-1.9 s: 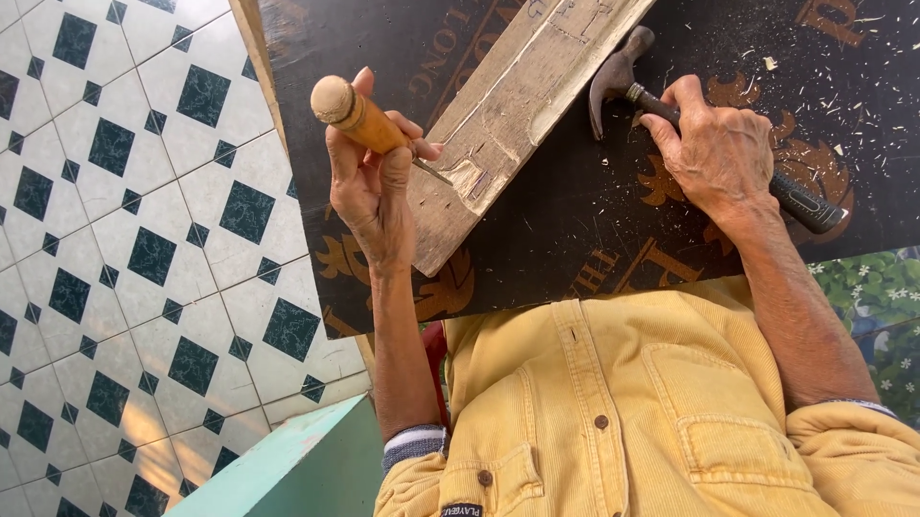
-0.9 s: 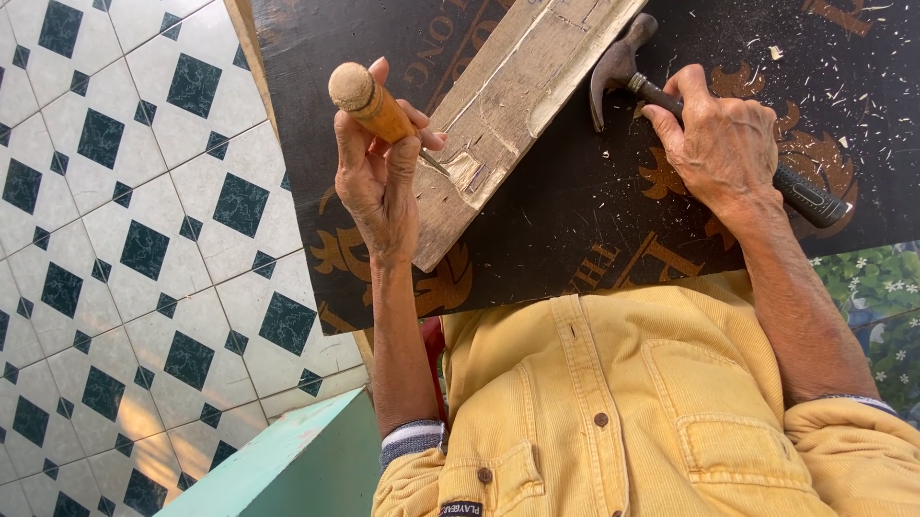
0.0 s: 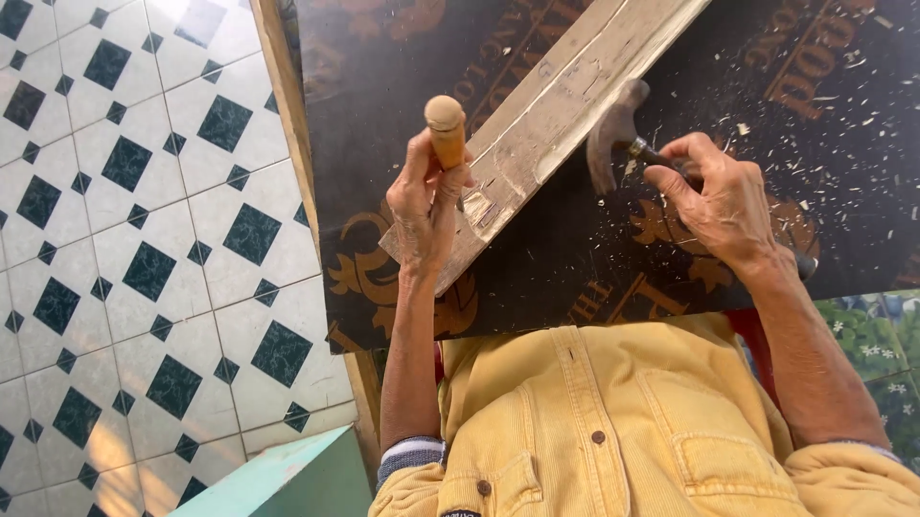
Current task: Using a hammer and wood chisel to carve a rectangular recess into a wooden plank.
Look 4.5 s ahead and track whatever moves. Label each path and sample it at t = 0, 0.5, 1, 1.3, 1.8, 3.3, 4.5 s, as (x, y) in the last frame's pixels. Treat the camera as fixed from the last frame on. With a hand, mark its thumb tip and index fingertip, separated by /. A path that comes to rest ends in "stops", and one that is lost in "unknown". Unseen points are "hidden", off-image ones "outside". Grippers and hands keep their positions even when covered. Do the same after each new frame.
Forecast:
wood chisel with orange wooden handle: (451, 151) (455, 161) (458, 153) (458, 157) (452, 168) (379, 187) (433, 127)
claw hammer with black handle: (671, 167) (560, 127) (571, 94) (550, 96) (556, 116) (662, 246) (663, 247)
left hand: (460, 160)/(450, 128) (470, 162)/(462, 133) (469, 168)/(462, 143) (469, 166)/(465, 142) (465, 168)/(465, 151) (392, 188)/(390, 176) (444, 139)/(450, 115)
right hand: (648, 173)/(665, 162) (591, 59)/(588, 98) (573, 119)/(567, 111) (649, 80)/(619, 73) (545, 142)/(568, 133) (637, 251)/(656, 242) (637, 251)/(655, 242)

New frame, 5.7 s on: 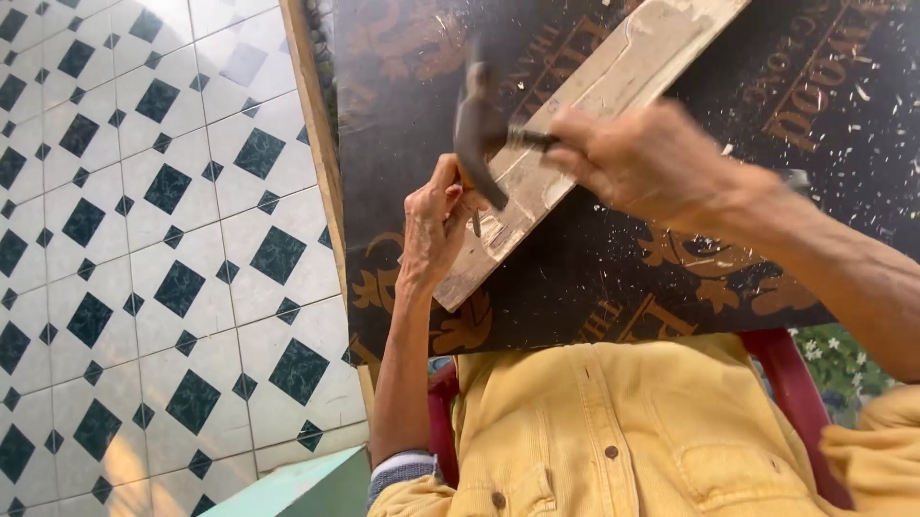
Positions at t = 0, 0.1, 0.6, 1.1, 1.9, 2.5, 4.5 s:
wood chisel with orange wooden handle: (469, 181) (475, 175) (473, 175) (426, 231) (411, 191) (434, 184) (487, 193)
claw hammer with black handle: (568, 145) (579, 106) (606, 159) (697, 254) (687, 259) (685, 261) (587, 160)
left hand: (485, 185)/(478, 171) (487, 187)/(481, 174) (486, 189)/(479, 170) (438, 236)/(442, 222) (425, 195)/(422, 184) (450, 192)/(449, 182) (495, 206)/(485, 187)
right hand: (650, 108)/(627, 121) (581, 117)/(582, 118) (597, 177)/(606, 176) (680, 261)/(691, 258) (667, 266)/(688, 260) (667, 268)/(689, 262) (656, 131)/(615, 121)

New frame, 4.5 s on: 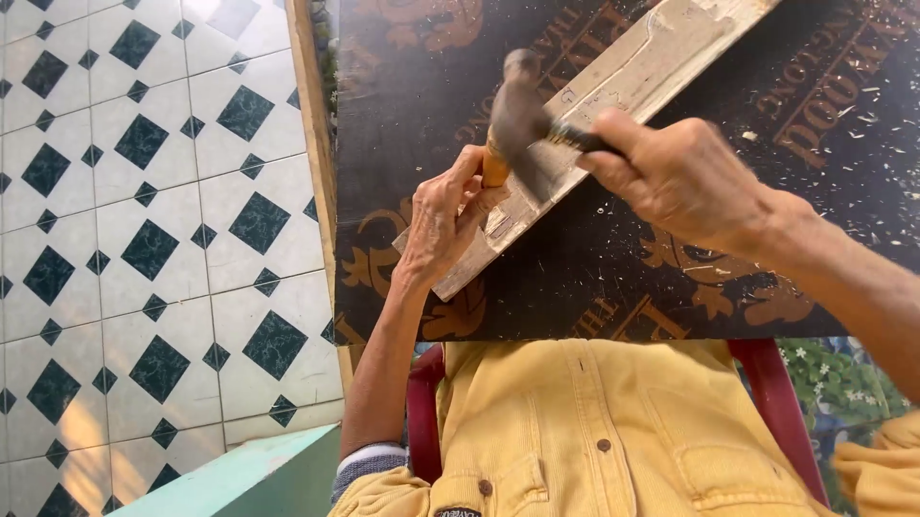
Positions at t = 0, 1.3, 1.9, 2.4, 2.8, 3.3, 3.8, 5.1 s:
wood chisel with orange wooden handle: (494, 171) (490, 165) (398, 247) (407, 200) (435, 177) (510, 141) (506, 145) (472, 186)
claw hammer with black handle: (604, 145) (604, 134) (674, 236) (663, 246) (663, 247) (662, 239) (649, 119) (672, 207)
left hand: (502, 185)/(493, 165) (500, 177)/(493, 160) (407, 250)/(402, 234) (423, 206)/(423, 194) (454, 188)/(451, 174) (512, 163)/(507, 127) (514, 166)/(504, 146) (483, 205)/(478, 185)
right hand: (680, 120)/(637, 106) (595, 151)/(612, 153) (657, 243)/(668, 244) (647, 253)/(668, 253) (645, 254)/(668, 254) (649, 247)/(662, 247) (735, 93)/(716, 107) (655, 217)/(664, 220)

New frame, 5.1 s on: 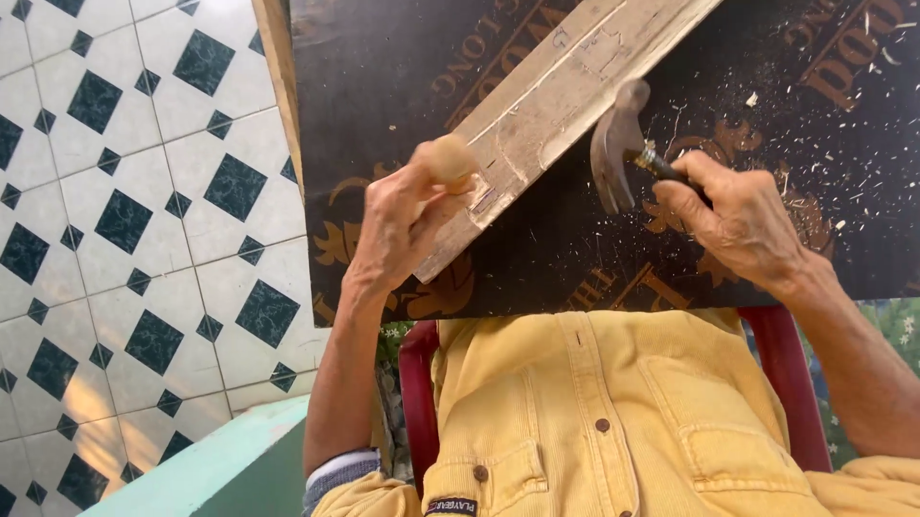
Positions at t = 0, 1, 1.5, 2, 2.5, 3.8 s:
wood chisel with orange wooden handle: (454, 169) (393, 176) (464, 148) (469, 142) (467, 150) (382, 175)
claw hammer with black handle: (681, 180) (661, 224) (667, 213) (606, 131) (602, 115) (667, 222)
left hand: (468, 192)/(462, 168) (414, 184)/(414, 165) (470, 163)/(455, 109) (480, 159)/(473, 147) (484, 172)/(476, 149) (403, 183)/(404, 168)
right hand: (662, 192)/(671, 194) (643, 231)/(664, 222) (654, 218)/(662, 212) (690, 96)/(637, 80) (595, 144)/(602, 147) (646, 230)/(668, 222)

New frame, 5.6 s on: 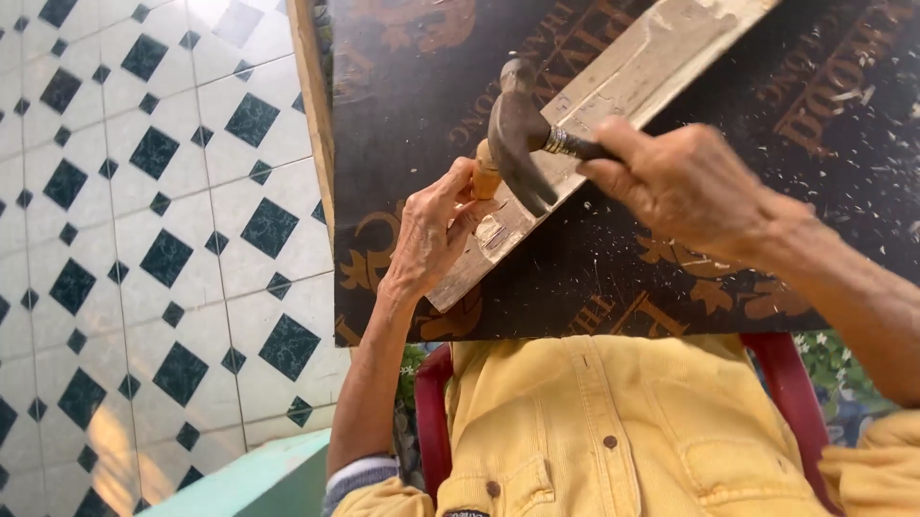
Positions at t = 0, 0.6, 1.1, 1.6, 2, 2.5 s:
wood chisel with orange wooden handle: (486, 181) (390, 251) (376, 223) (391, 193) (402, 190) (417, 193)
claw hammer with black handle: (604, 152) (664, 254) stops
left hand: (493, 204)/(488, 191) (406, 252)/(400, 238) (389, 225)/(383, 212) (408, 198)/(404, 185) (417, 195)/(414, 182) (434, 201)/(434, 191)
right hand: (594, 183)/(603, 187) (647, 260)/(663, 256) (641, 263)/(662, 255) stops

